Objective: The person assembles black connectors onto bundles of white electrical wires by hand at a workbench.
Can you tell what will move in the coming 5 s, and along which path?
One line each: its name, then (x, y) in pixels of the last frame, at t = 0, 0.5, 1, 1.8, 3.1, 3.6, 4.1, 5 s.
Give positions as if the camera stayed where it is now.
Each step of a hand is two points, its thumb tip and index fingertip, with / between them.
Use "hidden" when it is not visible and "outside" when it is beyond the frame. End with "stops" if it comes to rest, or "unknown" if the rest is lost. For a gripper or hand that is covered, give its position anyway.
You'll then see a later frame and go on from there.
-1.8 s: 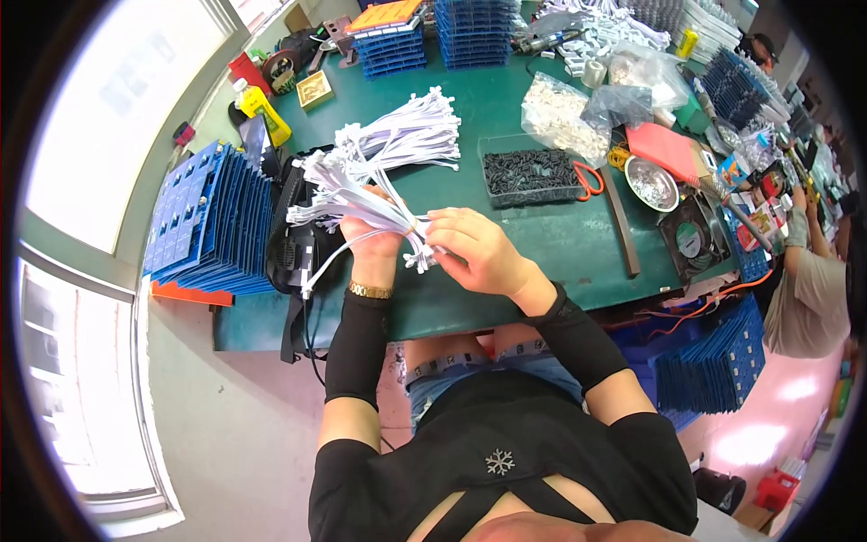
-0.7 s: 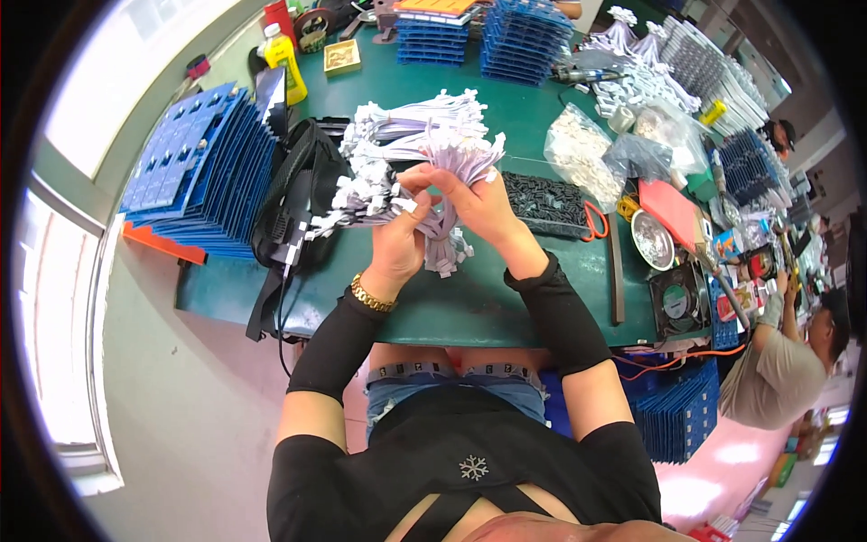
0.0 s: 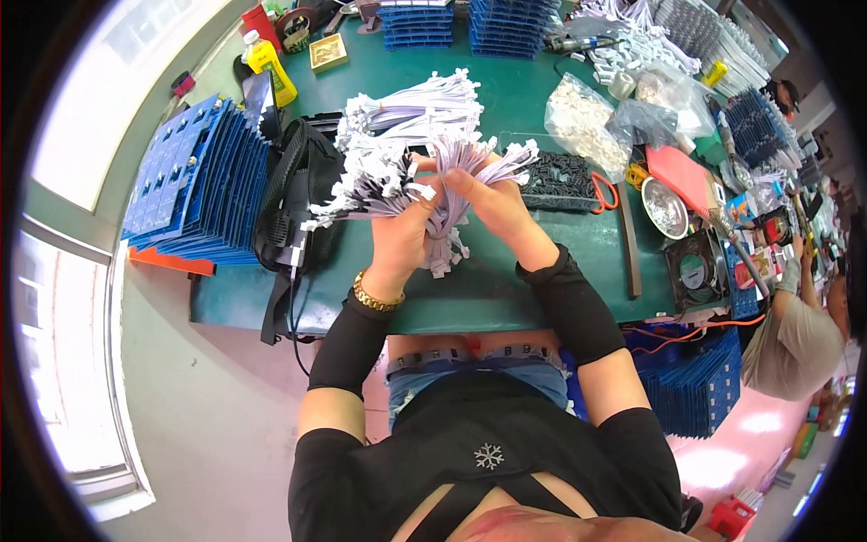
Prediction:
bundle of white wires with connectors: (423, 201) (424, 203) (442, 234) (441, 231) (437, 240) (444, 234) stops
left hand: (437, 188)/(428, 163) (446, 207)/(441, 182) (456, 221)/(454, 200) (440, 218)/(445, 201) (450, 237)/(441, 219) (455, 224)/(442, 207) (455, 224)/(443, 212) (461, 231)/(457, 215)
right hand: (447, 173)/(436, 162) (465, 195)/(447, 149) (533, 185)/(529, 169) (528, 160)/(525, 154) (497, 224)/(495, 216) (567, 183)/(562, 182) (551, 158)/(549, 155) (501, 197)/(501, 185)

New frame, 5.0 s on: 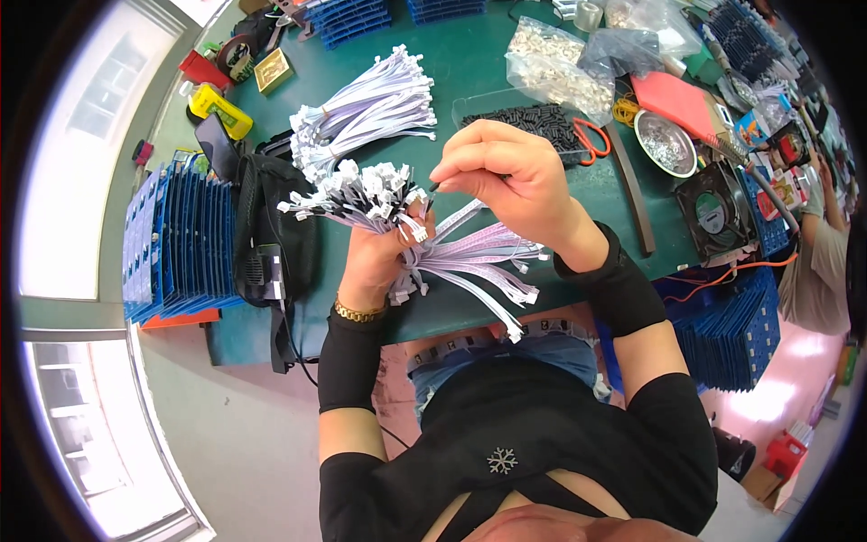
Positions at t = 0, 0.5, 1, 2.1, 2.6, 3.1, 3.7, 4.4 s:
small black sleeve connector: (433, 187) (432, 202) (437, 208) (442, 205) hidden hidden hidden hidden
left hand: (421, 228)/(417, 210) (419, 228)/(416, 204) (429, 221)/(419, 210) (434, 224)/(425, 201) (426, 220)/(421, 195) (422, 211)/(414, 191) (419, 218)/(423, 195) (419, 211)/(426, 201)
right hand: (447, 184)/(440, 172) (446, 193)/(447, 185) (446, 213)/(446, 191) (448, 214)/(439, 205) (488, 198)/(464, 158) (469, 183)/(462, 172) (450, 183)/(432, 116) (444, 195)/(428, 180)

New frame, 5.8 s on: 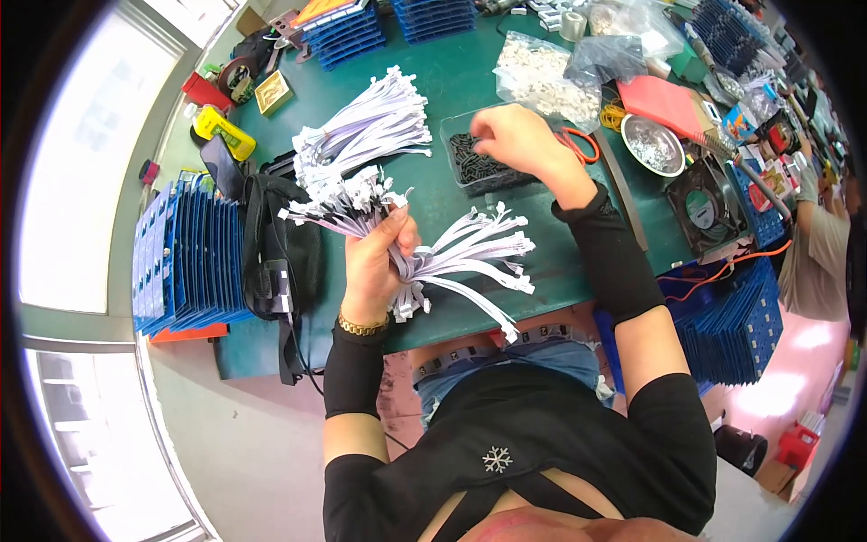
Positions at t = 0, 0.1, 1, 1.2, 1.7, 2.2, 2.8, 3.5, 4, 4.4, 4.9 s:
left hand: (401, 211)/(398, 212) (404, 212)/(403, 211) (405, 211)/(409, 207) (404, 212)/(405, 209) (408, 211)/(409, 208) (410, 212)/(413, 208) stops
right hand: (480, 147)/(480, 136) (507, 158)/(504, 147) (445, 185)/(427, 162) (445, 192)/(428, 163) (444, 195)/(428, 135) (446, 197)/(443, 117) (450, 192)/(453, 114) (443, 196)/(435, 153) (450, 195)/(452, 130) (451, 192)/(459, 120) (450, 194)/(457, 124)

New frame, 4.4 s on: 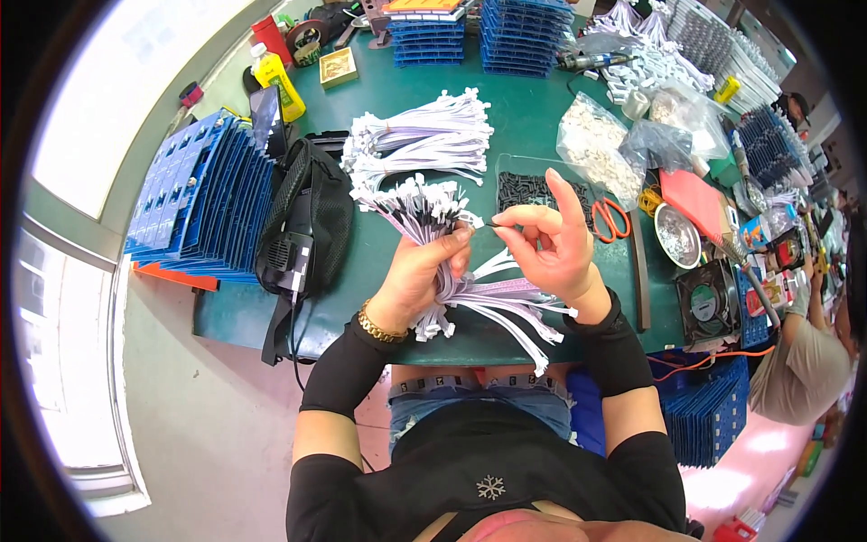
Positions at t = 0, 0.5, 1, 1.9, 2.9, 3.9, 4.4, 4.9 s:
small black sleeve connector: hidden hidden hidden hidden (496, 234) (479, 245) (479, 246) (472, 241)
left hand: (463, 233)/(469, 231) (465, 234)/(469, 235) (468, 238)/(472, 238) (464, 242)/(466, 237) (456, 242)/(461, 237) (473, 264)/(489, 241) (459, 245)/(466, 242) (451, 245)/(456, 236)
right hand: (508, 229)/(549, 170) (507, 231)/(548, 173) (505, 232)/(546, 169) (511, 205)/(504, 195) (502, 240)/(523, 192) (492, 259)/(524, 159) (487, 248)/(492, 171) (476, 251)/(480, 193)

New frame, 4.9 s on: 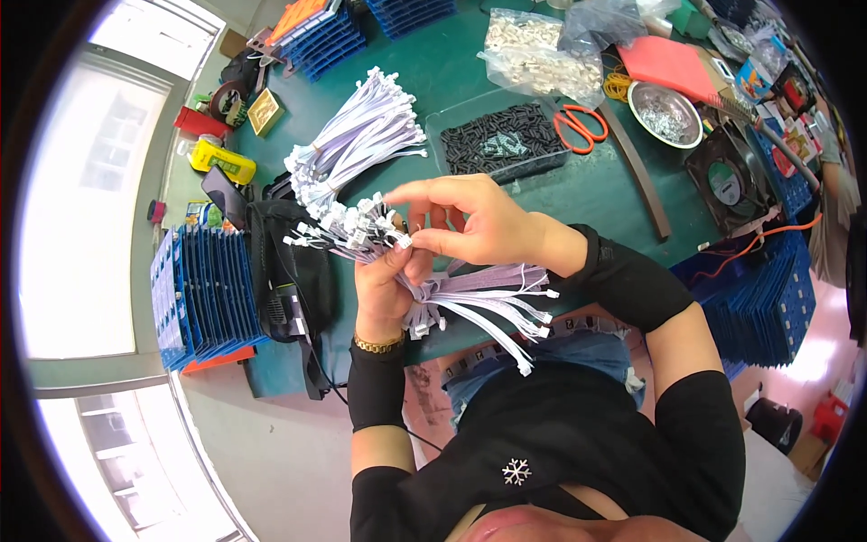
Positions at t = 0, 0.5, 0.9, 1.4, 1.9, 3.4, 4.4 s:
small black sleeve connector: (408, 233) (412, 220) (420, 234) (429, 229) hidden hidden hidden
left hand: (396, 243)/(404, 228) (412, 238)/(421, 227) (412, 241)/(420, 230) (420, 246)/(424, 232) (432, 236)/(426, 233) (419, 258)/(424, 236) (429, 255)/(431, 238)
right hand: (420, 239)/(390, 183) (422, 225)/(412, 215) (438, 233)/(425, 229) (438, 239)/(418, 220) (434, 216)/(417, 210) (426, 238)/(428, 235) (429, 235)/(435, 230)

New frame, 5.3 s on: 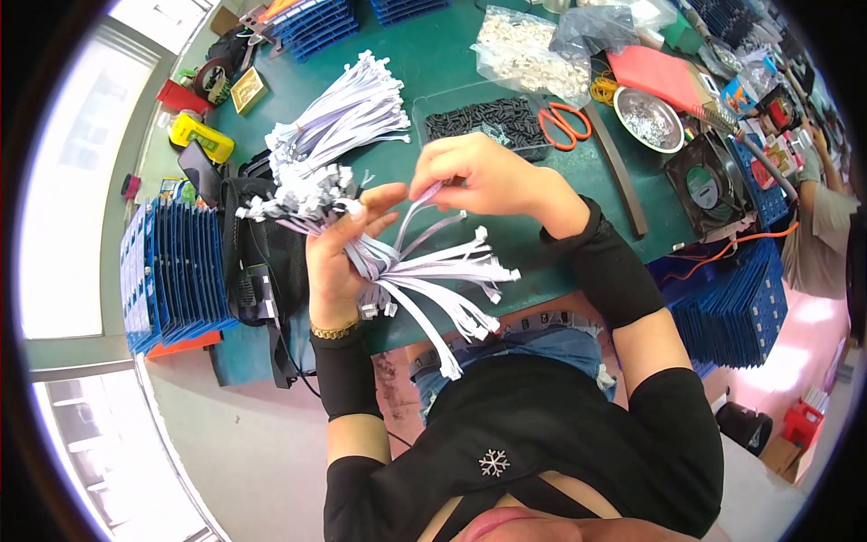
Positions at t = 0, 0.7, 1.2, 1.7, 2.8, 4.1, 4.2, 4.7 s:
bundle of white wires with connectors: (366, 255) (384, 257) (387, 251) (380, 248) (378, 249) (393, 249) stops
left hand: (355, 208)/(376, 184) (399, 212)/(395, 199) (398, 220)/(390, 204) (379, 212)/(367, 197) (374, 220)/(362, 201) (411, 230)/(411, 217) (411, 229)/(412, 217) (416, 235)/(413, 222)
right hand: (438, 200)/(420, 197) (417, 206)/(404, 194) (406, 199)/(401, 148) (395, 210)/(390, 138) (478, 149)/(474, 143) (441, 172)/(424, 148) (434, 181)/(417, 149) (436, 185)/(422, 118)

